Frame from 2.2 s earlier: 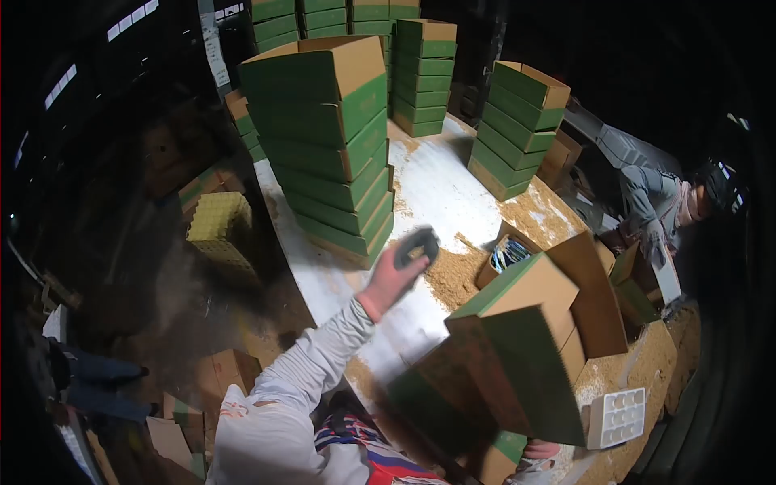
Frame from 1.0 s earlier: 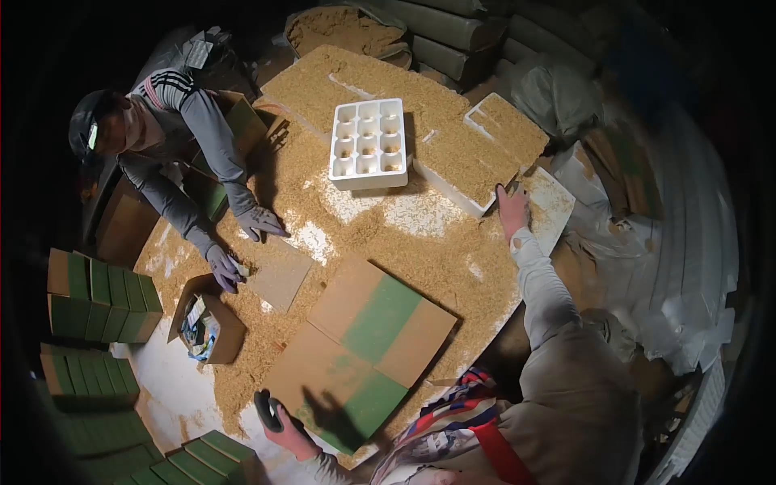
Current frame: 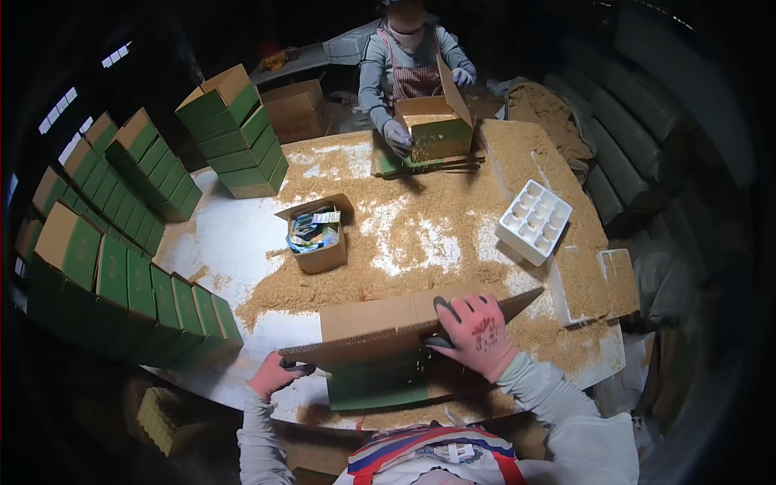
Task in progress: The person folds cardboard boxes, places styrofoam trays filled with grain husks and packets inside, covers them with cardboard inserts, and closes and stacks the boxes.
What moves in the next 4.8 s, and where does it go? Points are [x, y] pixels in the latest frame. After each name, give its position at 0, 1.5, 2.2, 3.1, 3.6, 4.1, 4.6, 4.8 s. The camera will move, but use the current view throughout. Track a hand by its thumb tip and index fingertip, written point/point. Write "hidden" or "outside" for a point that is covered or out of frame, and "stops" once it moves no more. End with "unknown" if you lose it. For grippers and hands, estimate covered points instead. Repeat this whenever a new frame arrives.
green and brown cardboard box: [406, 333] [424, 321] [410, 340] [413, 343] [423, 375] [442, 331] [456, 327] [523, 343]
styrofoam tray filled with husks: [580, 286] [580, 286] [580, 286] [570, 304] [418, 295] [439, 331] [493, 341] [493, 341]
small blue and white packet: hidden hidden hidden hidden hidden hidden [438, 361] [527, 357]
left hand: [306, 369]/[304, 356] [406, 243]/[407, 206] [327, 314]/[330, 301] [356, 327]/[345, 316] [378, 296]/[373, 288] [373, 304]/[368, 295] [438, 360]/[457, 334] [534, 326]/[546, 305]
right hand: [436, 344]/[441, 304] [460, 329]/[494, 289] [473, 337]/[480, 326] [593, 329]/[583, 326] [478, 316]/[473, 300] [481, 333]/[495, 316] [559, 393]/[572, 379] [597, 404]/[601, 398]

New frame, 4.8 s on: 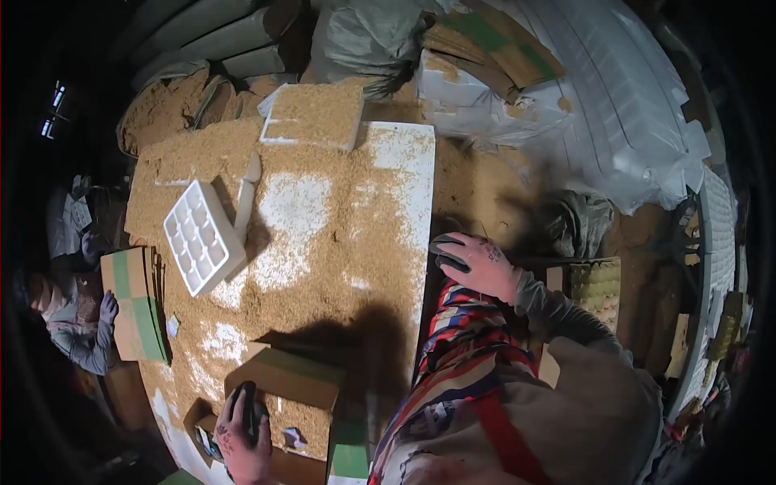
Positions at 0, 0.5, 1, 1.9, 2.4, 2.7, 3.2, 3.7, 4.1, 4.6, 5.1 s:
gray-green woven sack: [370, 42] [370, 42] [370, 42] outside [382, 1] [381, 7] outside outside outside [382, 3] [386, 15]
bunch of cardboard inserts: hidden hidden hidden [430, 19] outside outside outside [397, 32] [317, 101] [284, 207] [300, 200]
left hand: [260, 418]/[241, 390] [437, 71]/[429, 60] [441, 2]/outside outside outside outside outside outside [336, 32]/[336, 45] [345, 75]/[323, 82] [355, 73]/[336, 80]
right hand: [443, 266]/[439, 248] [484, 101]/[479, 96] [454, 19]/[450, 17] outside outside outside outside outside outside outside [417, 13]/[405, 8]

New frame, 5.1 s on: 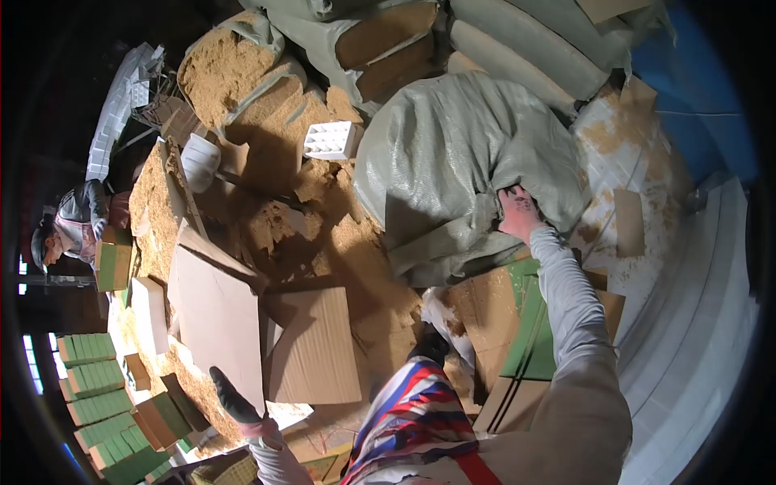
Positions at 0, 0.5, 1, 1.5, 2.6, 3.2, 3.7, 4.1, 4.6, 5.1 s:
green and brown cardboard box: [167, 415] [167, 415] [167, 415] [167, 415] [167, 415] [162, 418] [155, 419] [154, 421] [171, 408] [106, 439]
gray-green woven sack: [467, 176] [441, 174] stops
bunch of cardboard inserts: [230, 321] [245, 314] [253, 319] [161, 293] [153, 353] stops
bunch of cardboard inserts: [498, 176] [510, 174] [494, 394] outside [142, 306] stops
single cardboard insert: hidden hidden hidden hidden [171, 322] [140, 375] [135, 428] [148, 423] hidden hidden
left hand: [218, 385]/[211, 366] [215, 384]/[215, 365] [195, 403]/[200, 385] [126, 384]/[129, 377] [146, 455]/[140, 449] [145, 424]/[139, 416] [141, 423]/[140, 415] [142, 421]/[139, 414] [157, 419]/[156, 409] [123, 477]/[125, 481]
right hand: [504, 219]/[500, 189] [553, 150]/[548, 112] [604, 362]/[605, 324] outside [187, 340]/[193, 343] [151, 391]/[148, 386] [147, 445]/[143, 439] [152, 432]/[146, 419] [181, 405]/[180, 390] [105, 440]/[106, 436]

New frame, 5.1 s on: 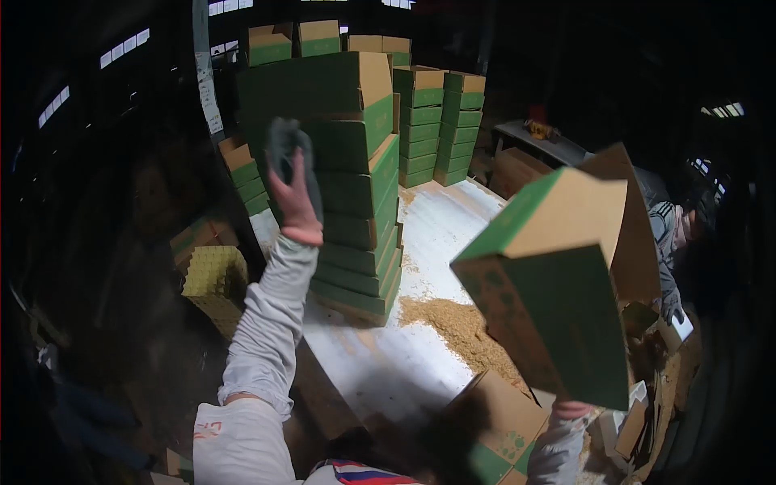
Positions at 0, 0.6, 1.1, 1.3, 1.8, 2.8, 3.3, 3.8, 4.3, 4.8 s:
green and brown cardboard box: [558, 279] [308, 36] [427, 62] [427, 62] [427, 62] [427, 62] hidden hidden hidden hidden
green and brown cardboard box: [497, 430] [497, 430] [510, 444] [549, 441] [577, 453] [570, 441] [563, 456] [529, 451] [560, 461] outside
styrofoam tray filled with husks: outside outside outside outside outside outside outside outside outside [584, 441]
left hand: [298, 157]/[275, 147] [235, 107]/[237, 101] [473, 400]/[461, 385] [502, 399]/[500, 394] [554, 444]/[555, 436] [609, 388]/[618, 356] [474, 451]/[494, 435] [515, 390]/[514, 379] [547, 413]/[543, 401] [583, 425]/[580, 418]
right hand: [596, 314]/[584, 304] [384, 60]/[384, 84] [538, 425]/[560, 411] [554, 426]/[577, 411] [579, 477]/[595, 462] [591, 462]/[622, 452] [589, 473]/[590, 472] unknown

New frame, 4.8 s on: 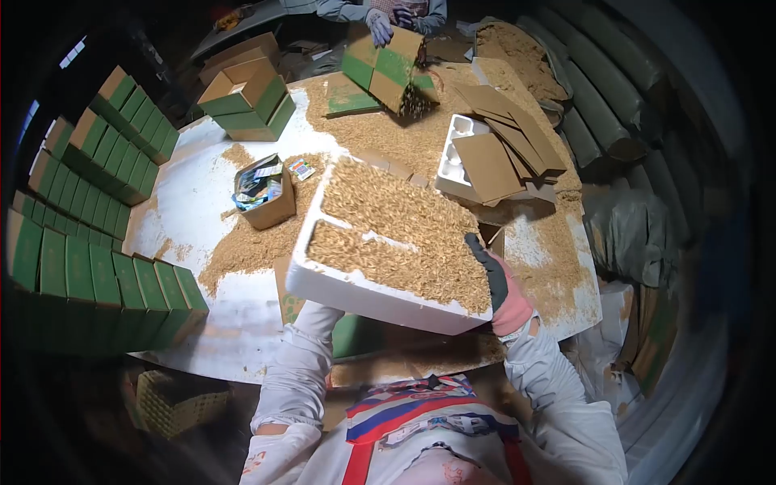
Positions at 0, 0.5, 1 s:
green and brown cardboard box: [418, 327] [423, 275] [393, 277]
styrofoam tray filled with husks: [394, 249] [426, 276] [390, 273]
left hand: [359, 246]/[358, 236] [359, 243]/[352, 227] [327, 260]/[313, 249]
right hand: [473, 259]/[467, 243] [474, 263]/[490, 238] [498, 260]/[504, 251]

